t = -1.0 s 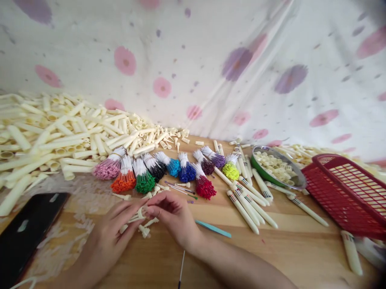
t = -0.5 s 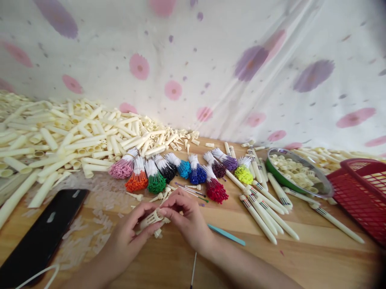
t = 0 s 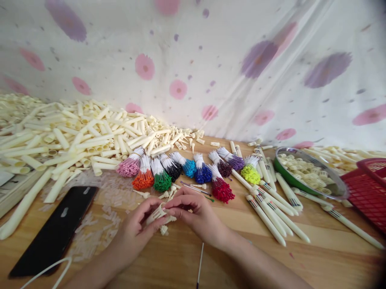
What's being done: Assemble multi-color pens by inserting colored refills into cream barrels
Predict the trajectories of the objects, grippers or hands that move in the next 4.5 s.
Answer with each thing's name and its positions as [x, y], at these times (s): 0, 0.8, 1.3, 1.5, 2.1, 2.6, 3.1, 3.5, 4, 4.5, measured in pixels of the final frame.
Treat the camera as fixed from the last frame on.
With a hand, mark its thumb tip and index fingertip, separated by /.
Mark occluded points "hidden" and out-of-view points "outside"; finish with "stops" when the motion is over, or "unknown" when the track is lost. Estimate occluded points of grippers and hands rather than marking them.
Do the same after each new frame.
cream slotted pen barrel: [156, 214] [155, 212] [157, 213] [157, 213] [159, 218] [158, 216] [164, 221] [165, 221] [165, 222] [167, 225]
teal tweezers: [230, 234] [230, 234] [230, 234] [230, 234] [230, 234] [226, 224] [223, 216] [200, 217] [195, 218] [188, 223]
left hand: [164, 215]/[166, 205] [160, 213]/[163, 205] [159, 213]/[163, 206] [158, 214]/[162, 207] [160, 217]/[165, 212] [160, 219]/[163, 211] [170, 224]/[168, 218] [171, 225]/[170, 218] [171, 226]/[170, 220] [172, 229]/[173, 222]
right hand: [167, 209]/[162, 208] [166, 210]/[163, 212] [168, 206]/[171, 214] [168, 211]/[170, 218] [168, 213]/[168, 222] [186, 194]/[194, 207] [226, 220]/[226, 225] [195, 218]/[194, 218] [190, 219]/[190, 222] [189, 221]/[188, 228]

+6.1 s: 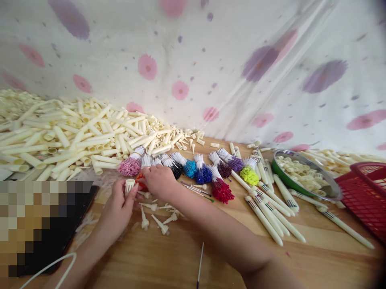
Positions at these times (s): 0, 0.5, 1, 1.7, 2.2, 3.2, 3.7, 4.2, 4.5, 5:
cream slotted pen barrel: [129, 187] [135, 188] [155, 209] [160, 214] [163, 217] [162, 217] [167, 217] [171, 221] [171, 225] [173, 228]
teal tweezers: hidden hidden hidden hidden hidden hidden [208, 201] [199, 216] [198, 216] [197, 221]
orange-tipped refill: [139, 178] [145, 182] [186, 207] [180, 211] [178, 215] [166, 216] [170, 216] [174, 221] [175, 224] hidden
left hand: [139, 185]/[133, 185] [145, 187]/[141, 185] [152, 208]/[157, 207] [156, 211]/[163, 210] [159, 215]/[166, 214] [169, 221]/[168, 213] [167, 220]/[179, 212] [169, 226]/[180, 215] [168, 230]/[178, 216] [170, 233]/[179, 219]
right hand: [139, 179]/[145, 175] [147, 185]/[154, 189] [202, 205]/[218, 216] [193, 211]/[209, 220] [183, 216]/[200, 225] [206, 220]/[204, 215] [205, 207]/[200, 201] [202, 216]/[192, 212] [199, 218]/[195, 221] [195, 224]/[198, 229]

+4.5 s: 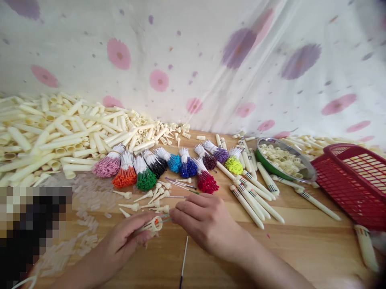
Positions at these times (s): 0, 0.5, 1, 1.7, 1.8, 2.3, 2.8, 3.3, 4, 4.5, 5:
cream slotted pen barrel: [152, 225] [154, 228] [155, 232] [156, 223] [155, 222] [151, 227] [152, 226] [152, 227] [136, 206] [131, 200] [137, 201]
teal tweezers: [167, 217] [166, 222] [166, 225] [167, 221] [166, 219] [166, 224] [167, 223] [165, 225] hidden hidden hidden
left hand: [148, 231]/[160, 215] [151, 234]/[161, 218] [153, 235]/[159, 243] [149, 225]/[161, 215] [148, 222]/[160, 213] [154, 230]/[153, 222] [152, 230]/[153, 223] [154, 229]/[152, 222] [140, 211]/[134, 203] [136, 206]/[133, 197] [146, 202]/[144, 197]
right hand: [176, 216]/[174, 219] [173, 223]/[177, 227] [174, 227]/[179, 233] [178, 219]/[175, 227] [176, 219]/[176, 226] [176, 221]/[173, 227] [179, 220]/[175, 229] [173, 225]/[170, 231] [189, 218]/[189, 213] [145, 175]/[153, 175] [153, 182]/[157, 183]

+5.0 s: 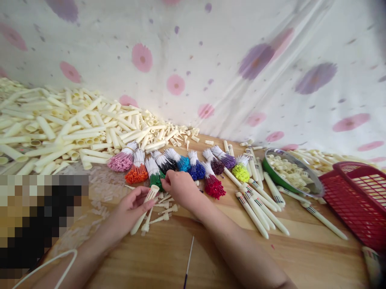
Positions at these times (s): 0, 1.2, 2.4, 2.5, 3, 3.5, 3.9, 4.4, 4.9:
cream slotted pen barrel: [149, 197] [158, 213] [166, 223] [163, 220] [161, 217] [161, 218] [161, 215] [160, 206] [163, 213]
teal tweezers: hidden hidden hidden hidden hidden hidden [198, 218] [203, 203] [190, 206]
green-tipped refill: [163, 181] [186, 215] [172, 220] [167, 219] [164, 217] [164, 218] [161, 214] [165, 200] [169, 209]
left hand: [158, 198]/[155, 194] [156, 214]/[161, 210] [163, 222]/[169, 218] [164, 221]/[168, 217] [164, 217]/[166, 213] [163, 219]/[166, 215] [161, 221]/[164, 208] [161, 211]/[165, 199] [163, 219]/[166, 205]
right hand: [163, 180]/[166, 182] [203, 214]/[214, 222] [179, 216]/[190, 227] [176, 213]/[181, 222] [177, 218]/[172, 219] [175, 212]/[178, 223] [202, 226]/[204, 216] [202, 207]/[199, 204] [190, 205]/[195, 211]

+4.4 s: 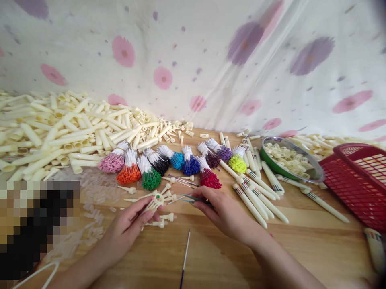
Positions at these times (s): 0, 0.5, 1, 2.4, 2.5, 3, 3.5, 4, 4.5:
cream slotted pen barrel: [153, 205] [156, 212] [157, 213] [143, 206] [144, 206] [143, 207] [144, 207] [144, 207] [147, 207]
teal tweezers: [196, 198] [180, 203] [179, 205] [206, 217] stops
green-tipped refill: [157, 198] [162, 207] [163, 209] hidden hidden hidden hidden hidden hidden
black-tipped refill: hidden hidden hidden hidden hidden hidden hidden [169, 158] [180, 198]
left hand: [152, 210]/[158, 197] [155, 218]/[159, 203] [157, 219]/[160, 205] [146, 210]/[145, 202] stops
right hand: [195, 202]/[193, 200] [180, 202]/[186, 208] [180, 204]/[185, 212] [167, 171]/[163, 156] [166, 169]/[159, 155] [166, 164]/[163, 153] [167, 168]/[159, 154] [171, 158]/[170, 159] [201, 191]/[197, 203]

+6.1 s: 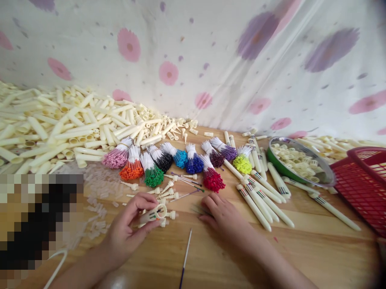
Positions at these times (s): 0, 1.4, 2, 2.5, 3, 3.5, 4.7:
cream slotted pen barrel: [154, 214] [158, 216] [158, 217] [155, 211] [155, 206] stops
teal tweezers: [198, 211] [180, 211] [177, 215] [191, 205] [206, 208] [206, 208] hidden
light-blue-tipped refill: hidden hidden hidden hidden hidden [181, 155] [183, 202]
left hand: [156, 218]/[153, 211] [161, 221]/[159, 214] [160, 221]/[159, 215] [157, 214]/[153, 209] [155, 212]/[156, 204] [154, 212]/[154, 205] [154, 207]/[156, 205]
right hand: [203, 214]/[203, 209] [182, 210]/[182, 212] [181, 213]/[181, 219] [195, 203]/[194, 202] [185, 169]/[187, 165] [187, 159]/[184, 161] [201, 196]/[200, 203]

